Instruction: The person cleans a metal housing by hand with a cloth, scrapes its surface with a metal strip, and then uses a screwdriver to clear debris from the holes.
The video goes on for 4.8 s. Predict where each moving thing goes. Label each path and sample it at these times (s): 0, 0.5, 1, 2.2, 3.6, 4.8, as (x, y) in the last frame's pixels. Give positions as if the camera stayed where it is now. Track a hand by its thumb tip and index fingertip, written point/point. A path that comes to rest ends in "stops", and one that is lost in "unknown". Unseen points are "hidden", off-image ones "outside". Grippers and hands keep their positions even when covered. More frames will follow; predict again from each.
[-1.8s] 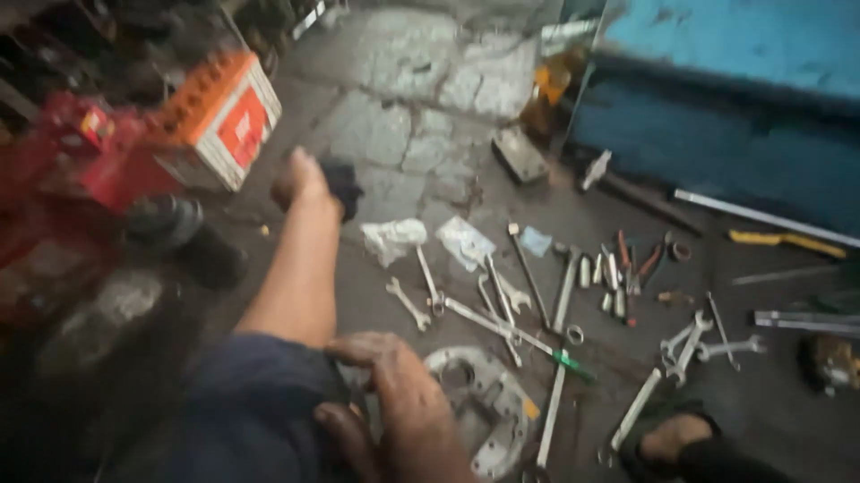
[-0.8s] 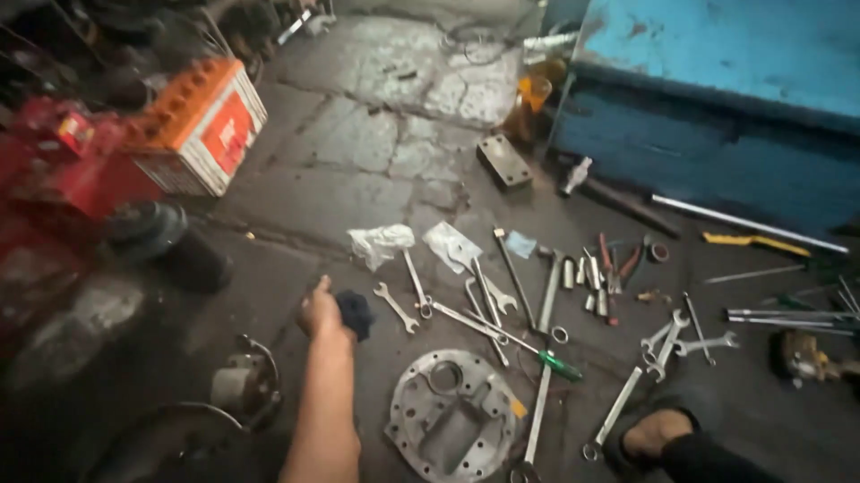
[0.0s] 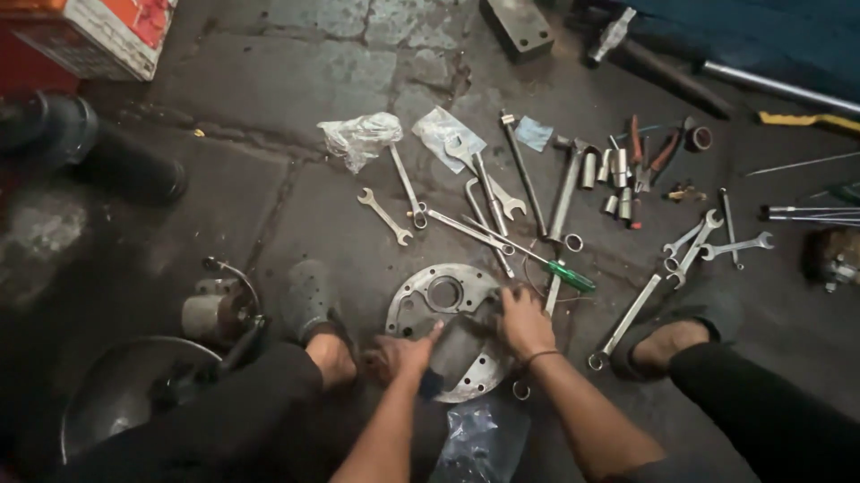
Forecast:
round metal housing: (450, 331) (457, 323) (452, 318) (457, 294) (474, 309) (469, 321)
dark blue cloth: (429, 382) (453, 369) (448, 360) hidden hidden hidden
left hand: (436, 324)/(369, 341) (457, 321)/(379, 344) (452, 323)/(376, 324) (466, 353)/(391, 292) (460, 370)/(402, 290) (487, 376)/(419, 362)
right hand: (494, 319)/(502, 295) (510, 317)/(505, 299) (517, 320)/(512, 300) (508, 313)/(515, 308) (524, 344)/(529, 340) (515, 358)/(525, 347)

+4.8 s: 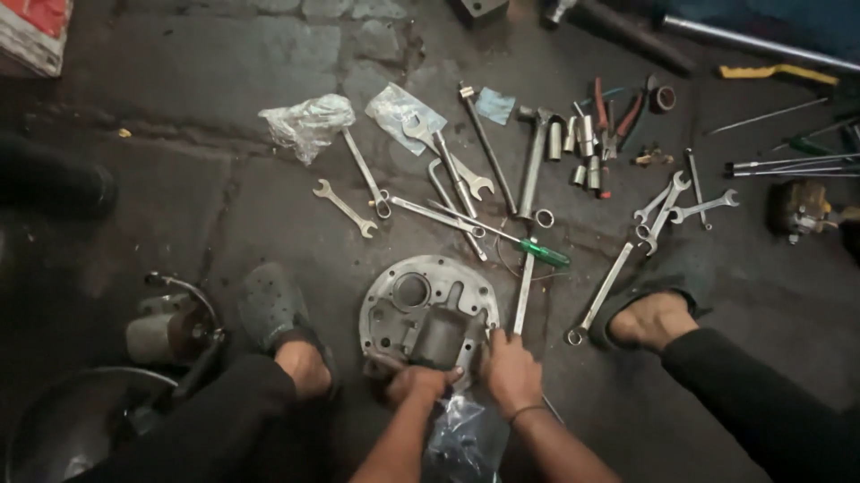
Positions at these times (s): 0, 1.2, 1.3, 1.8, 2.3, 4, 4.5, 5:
round metal housing: (429, 323) (427, 326) (426, 325) (427, 321) (426, 327) (422, 333) (433, 301) (435, 293)
dark blue cloth: hidden hidden hidden hidden (444, 407) (412, 378) (424, 351) (410, 329)
metal strip with yellow end: hidden hidden hidden hidden (491, 343) (496, 334) (508, 317) (497, 329)
left hand: (459, 369)/(389, 360) (466, 369)/(422, 381) (466, 367)/(423, 383) (466, 365)/(410, 380) (460, 367)/(424, 380) (427, 398)/(402, 387) (445, 354)/(410, 344) (420, 337)/(396, 315)
right hand: (484, 350)/(494, 337) (485, 352)/(498, 343) (486, 350)/(499, 341) (487, 348)/(499, 342) (489, 347)/(493, 338) (499, 342)/(500, 335) (502, 321)/(509, 312) (496, 339)/(497, 327)

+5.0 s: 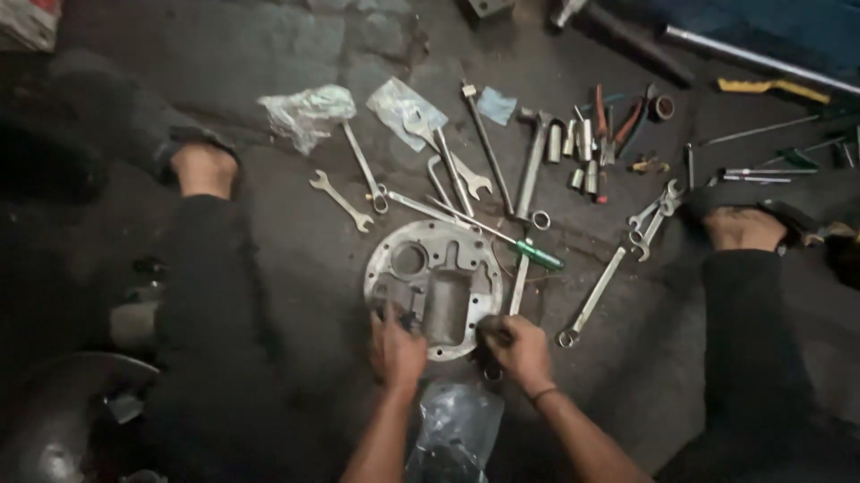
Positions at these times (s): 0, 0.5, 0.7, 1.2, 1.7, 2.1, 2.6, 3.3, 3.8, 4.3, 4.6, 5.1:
metal strip with yellow end: (492, 326) (501, 317) (497, 320) (497, 322) (514, 315) (513, 320) (509, 334) (518, 331) (488, 356) (518, 328) (510, 338) (521, 282)
left hand: (417, 332)/(393, 309) (420, 357)/(406, 336) (425, 359)/(407, 332) (429, 369)/(412, 334) (430, 367)/(413, 333) (426, 359)/(413, 330) (429, 364)/(413, 326) (429, 368)/(411, 333) (431, 365)/(415, 328) (431, 369)/(412, 337) (431, 369)/(414, 332) (426, 369)/(412, 340)
right hand: (491, 336)/(492, 324) (499, 328)/(501, 314) (495, 327)/(494, 314) (493, 330)/(494, 318) (501, 323)/(501, 317) (495, 334)/(499, 330) (497, 336)/(505, 334) (497, 339)/(503, 334) (482, 356)/(491, 350) (496, 336)/(509, 335) (495, 336)/(506, 333) (508, 292)/(519, 287)

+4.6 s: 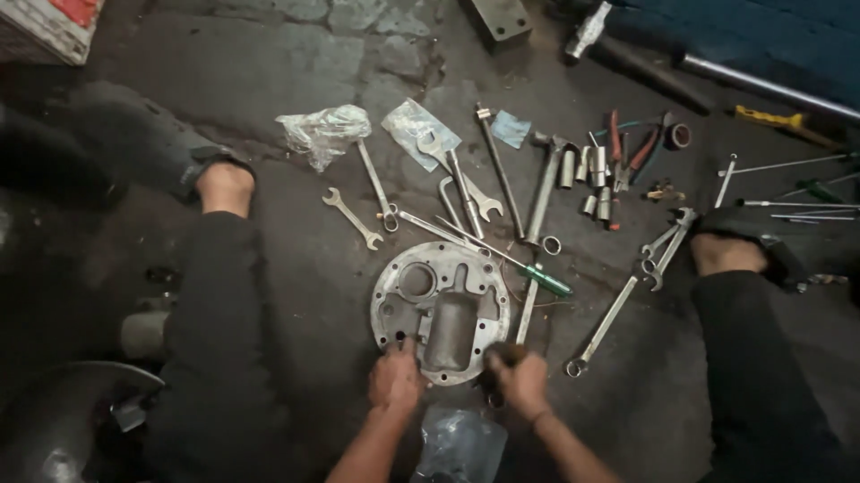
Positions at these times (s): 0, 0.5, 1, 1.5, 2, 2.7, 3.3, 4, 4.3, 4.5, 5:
round metal housing: (441, 313) (438, 310) (437, 313) (436, 314) (437, 308) (441, 313) (441, 313) (431, 318) (432, 320) (431, 318) (411, 324)
metal strip with yellow end: (507, 353) (520, 298) (519, 304) (518, 301) (518, 312) (498, 362) (512, 356) (495, 363) (498, 360) (494, 361) (492, 348)
left hand: (426, 381)/(410, 342) (421, 381)/(408, 350) (423, 380)/(407, 346) (421, 380)/(406, 343) (424, 380)/(407, 341) (428, 379)/(412, 341) (430, 383)/(419, 357) (401, 364)/(395, 356) (425, 317)/(396, 326) (431, 319)/(417, 322) (407, 327)/(398, 333)
right hand: (491, 351)/(502, 348) (507, 307)/(517, 303) (507, 316)/(516, 305) (504, 313)/(514, 307) (502, 324)/(518, 322) (488, 361)/(496, 355) (491, 358)/(500, 359) (478, 370)/(487, 362) (476, 364)/(491, 365) (472, 365)/(489, 369) (475, 349)/(495, 355)

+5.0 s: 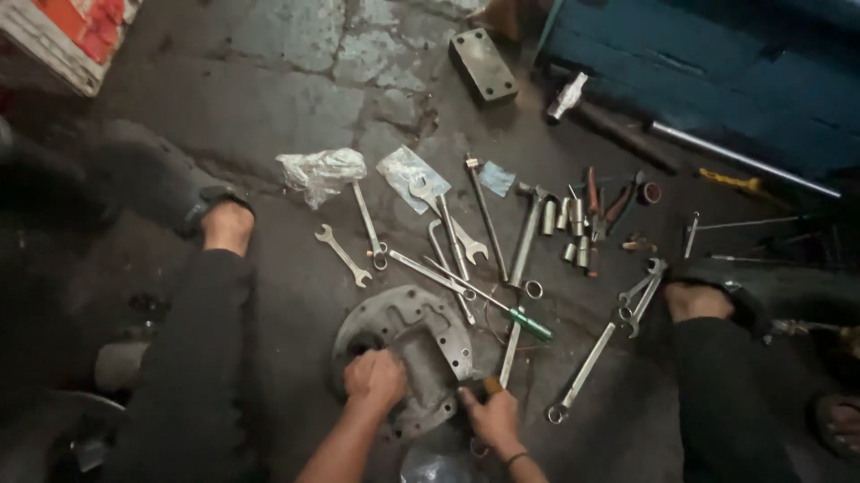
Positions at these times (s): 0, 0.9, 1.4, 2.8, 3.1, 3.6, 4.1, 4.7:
dark blue cloth: hidden (432, 437) (417, 364) hidden hidden hidden hidden hidden
metal strip with yellow end: (482, 388) (501, 366) (468, 380) (487, 367) (486, 371) (497, 365) (495, 364) (481, 377)
left hand: (399, 364)/(390, 370) (444, 404)/(426, 400) (426, 349)/(403, 344) (434, 450)/(434, 398) (431, 453)/(432, 400) (433, 460)/(433, 400) stops
right hand: (465, 388)/(485, 395) (500, 368)/(493, 370) (466, 386)/(455, 393) (480, 372)/(492, 368) (482, 375)/(494, 372) (482, 379)/(491, 380) (479, 379)/(494, 380) (470, 386)/(482, 387)

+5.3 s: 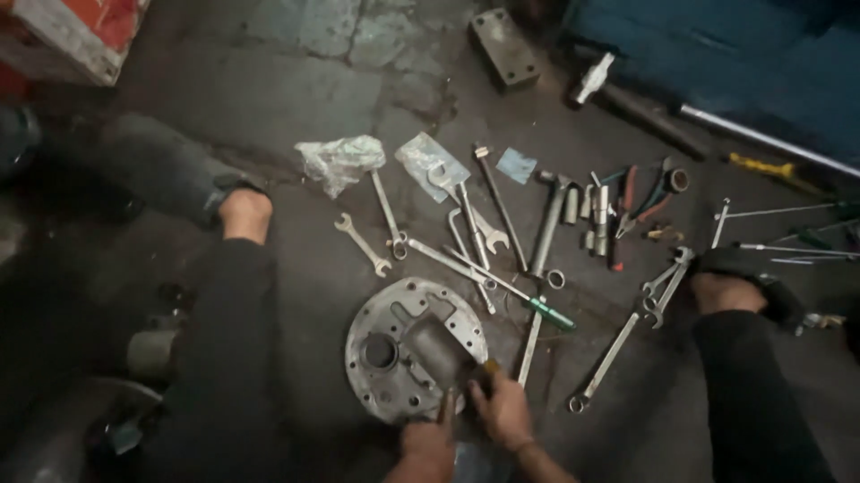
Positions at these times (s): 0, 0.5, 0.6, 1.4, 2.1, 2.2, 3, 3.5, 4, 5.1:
metal strip with yellow end: (481, 370) (495, 366) (504, 361) (491, 377) (500, 366) (503, 365) (503, 368) (508, 364) (503, 352) (490, 372)
left hand: (424, 440)/(423, 399) (445, 445)/(442, 382) (444, 453)/(441, 383) (439, 446)/(442, 384) (444, 445)/(443, 390) (445, 444)/(445, 389) (438, 458)/(438, 388) (439, 452)/(441, 386) stops
right hand: (482, 374)/(495, 370) (487, 372)/(501, 374) (489, 373)/(504, 376) (482, 380)/(494, 378) (477, 374)/(488, 379) (486, 372)/(493, 379) (484, 379)/(499, 390) (482, 377)/(497, 389) (490, 364)/(507, 368) (506, 378)/(497, 360)

